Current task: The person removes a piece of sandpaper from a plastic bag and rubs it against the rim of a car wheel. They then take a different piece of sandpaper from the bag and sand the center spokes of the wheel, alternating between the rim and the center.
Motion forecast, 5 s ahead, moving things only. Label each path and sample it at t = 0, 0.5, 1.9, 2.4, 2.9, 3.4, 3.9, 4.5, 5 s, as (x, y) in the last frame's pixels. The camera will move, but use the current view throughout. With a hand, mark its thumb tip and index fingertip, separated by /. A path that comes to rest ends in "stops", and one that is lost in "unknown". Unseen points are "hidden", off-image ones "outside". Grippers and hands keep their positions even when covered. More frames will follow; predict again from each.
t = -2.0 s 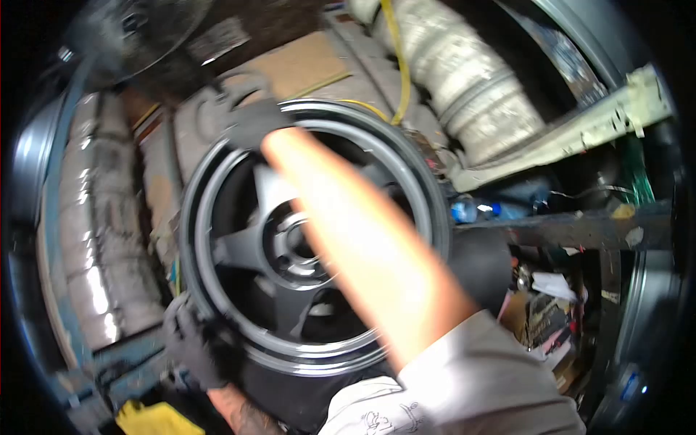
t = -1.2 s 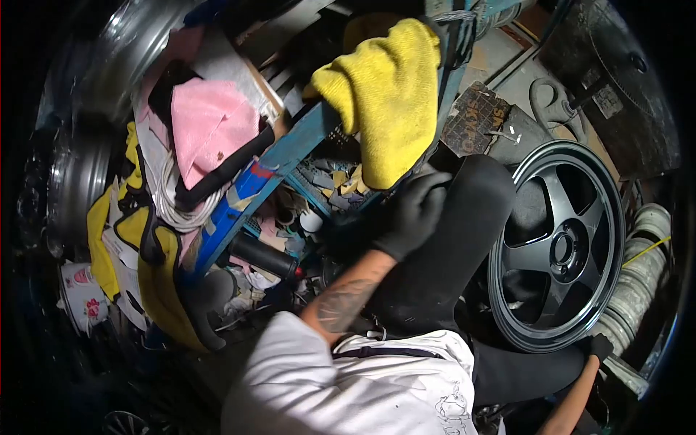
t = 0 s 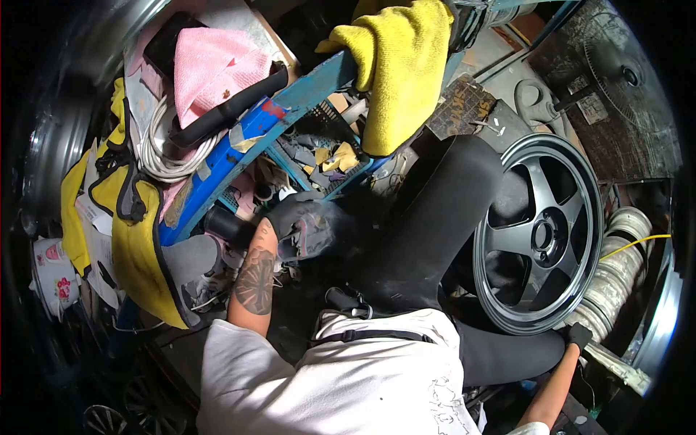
clear zip bag of sandpaper pieces: (308, 232) (398, 221) (592, 218) (585, 217) (609, 234) (605, 239) (607, 248) (602, 245) (597, 248)
left hand: (317, 212)/(325, 200) (398, 179)/(411, 173) (605, 171)/(604, 178) (590, 180)/(589, 175) (604, 208)/(610, 210) (604, 227)/(613, 219) (598, 229)/(608, 229) (603, 231)/(604, 225) (599, 237)/(599, 231)
right hand: (574, 326)/(575, 331) (565, 323)/(571, 330) (585, 244)/(592, 234) (587, 243)/(587, 238) (638, 261)/(642, 247) (596, 250)/(601, 250) (601, 255)/(607, 244) (618, 260)/(615, 250) (612, 247)/(615, 232)

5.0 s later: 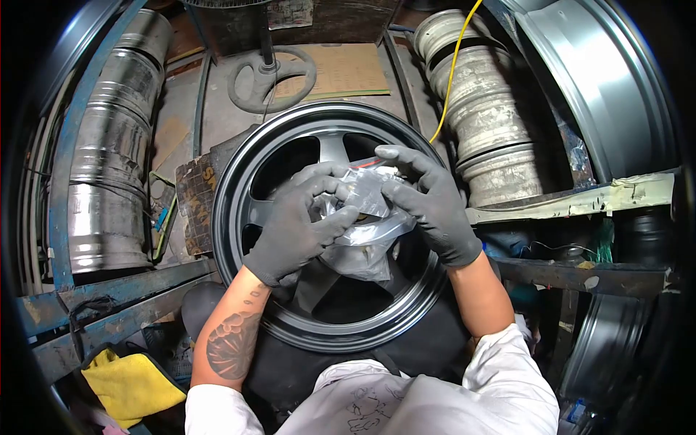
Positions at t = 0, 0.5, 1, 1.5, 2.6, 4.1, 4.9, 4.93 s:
clear zip bag of sandpaper pieces: (364, 226) (364, 230) (364, 228) (380, 218) (146, 183) (171, 223) stops
grey sandpaper piece with yellow backing: (368, 190) (369, 194) (370, 196) (454, 149) (436, 145) (371, 189) (356, 176) (355, 179)
left hand: (352, 213)/(347, 201) (350, 205)/(346, 196) (344, 205)/(346, 193) (341, 206)/(347, 191) (82, 196)/(78, 187) (131, 210)/(132, 213) (353, 191)/(346, 175) (353, 188)/(346, 173)
right hand: (387, 189)/(378, 153) (380, 191)/(375, 176) (383, 189)/(386, 176) (466, 146)/(469, 139) (452, 145)/(433, 134) (382, 194)/(374, 185) (370, 182)/(360, 177) (367, 185)/(358, 180)

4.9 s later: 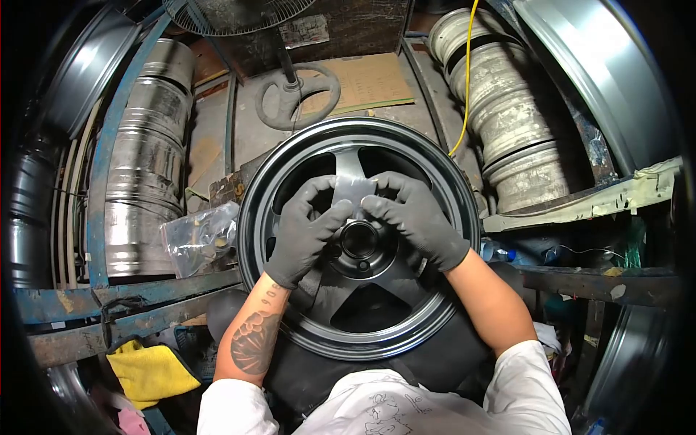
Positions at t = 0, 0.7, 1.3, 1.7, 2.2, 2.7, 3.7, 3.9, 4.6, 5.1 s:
grey sandpaper piece with yellow backing: (353, 192) (347, 238) (355, 231) (356, 232) (354, 218) (348, 210) (357, 201) (360, 202) (352, 202) (343, 205)
left hand: (350, 202)/(346, 187) (346, 225)/(350, 181) (345, 207)/(344, 203) (345, 208)/(345, 203) (344, 214)/(343, 205) (343, 208)/(338, 199) (352, 225)/(357, 189) (355, 225)/(364, 192) (348, 226)/(346, 185) (346, 221)/(342, 187)
right hand: (363, 198)/(358, 193) (364, 233)/(350, 206) (357, 207)/(355, 206) (358, 204)/(355, 202) (358, 198)/(350, 202) (356, 201)/(348, 201) (356, 205)/(356, 206) (358, 205)/(359, 209) (348, 212)/(348, 210) (347, 210)/(340, 203)

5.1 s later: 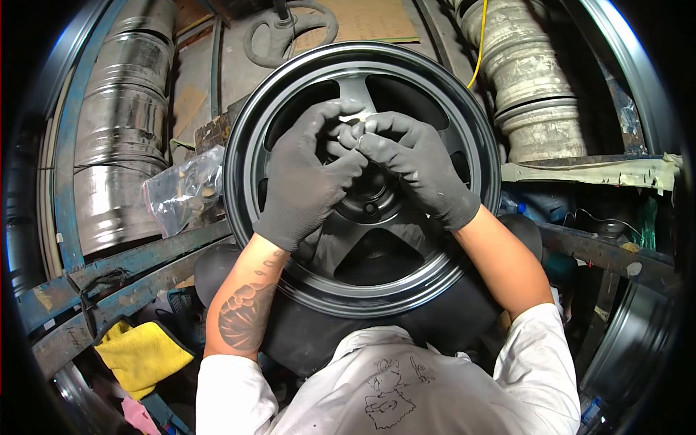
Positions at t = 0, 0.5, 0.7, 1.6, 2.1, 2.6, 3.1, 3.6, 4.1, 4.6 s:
dark grey five-spoke car wheel: (363, 179) (363, 179) (363, 179) (367, 179) (371, 178) (371, 178) (377, 175) stops
grey sandpaper piece with yellow backing: (357, 133) (364, 148) (367, 151) (382, 286) (374, 284) (371, 284) (376, 282) (407, 245) (384, 280) (375, 289)
left hand: (361, 152)/(355, 110) (353, 139)/(358, 129) (358, 138)/(366, 127) (288, 117)/(286, 114) (282, 108)/(280, 103) (270, 99)/(270, 88) (270, 117)/(271, 110) (268, 127)/(274, 113) (277, 125)/(280, 112) (279, 126)/(279, 111)
right hand: (363, 137)/(353, 131) (366, 139)/(358, 134) (373, 145)/(367, 131) (378, 303)/(375, 299) (371, 303)/(373, 302) (372, 303)/(371, 300) (375, 301)/(372, 296) (404, 260)/(402, 256) (384, 294)/(382, 290) (375, 308)/(376, 304)

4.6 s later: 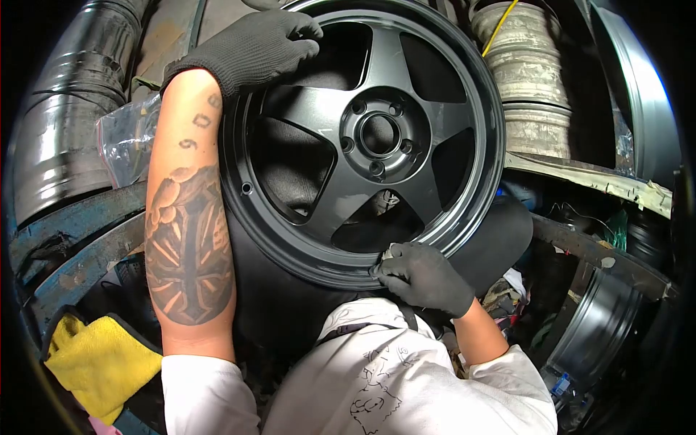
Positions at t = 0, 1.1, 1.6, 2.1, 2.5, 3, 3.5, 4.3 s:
grey sandpaper piece with yellow backing: (383, 257) (371, 249) (384, 251) (371, 251) (391, 250) (364, 251) (383, 252) (372, 253)
left hand: (313, 50)/(310, 37) (321, 44)/(310, 34) (330, 53)/(317, 41) (338, 51)/(323, 40) (331, 58)/(316, 52) (335, 49)/(321, 39) (329, 54)/(315, 45) (321, 56)/(313, 44)
right hand: (384, 278)/(383, 274) (374, 271)/(376, 269) (377, 272)/(378, 269) (382, 269)/(393, 268) (389, 269)/(396, 266) (381, 269)/(374, 269) (389, 272)/(381, 268) (374, 267)/(377, 262)

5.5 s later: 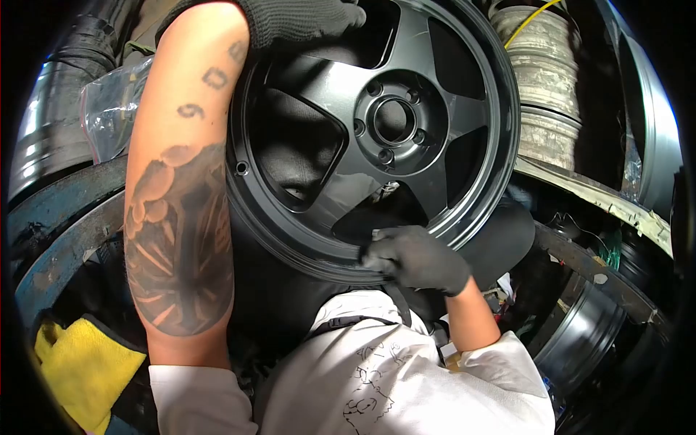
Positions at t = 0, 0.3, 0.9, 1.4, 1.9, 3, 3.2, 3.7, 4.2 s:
left hand: (364, 16)/(339, 13) (360, 24)/(343, 12) (376, 23)/(353, 14) (373, 30)/(352, 19) (370, 20)/(357, 7) (362, 19)/(338, 15) (361, 19)/(339, 14) (369, 27)/(350, 15) (364, 22)/(341, 17)
right hand: (369, 265)/(366, 260) (377, 266)/(375, 262) (383, 265)/(386, 264) (389, 262)/(387, 262) (376, 265)/(381, 263) (377, 262)/(377, 258) stops

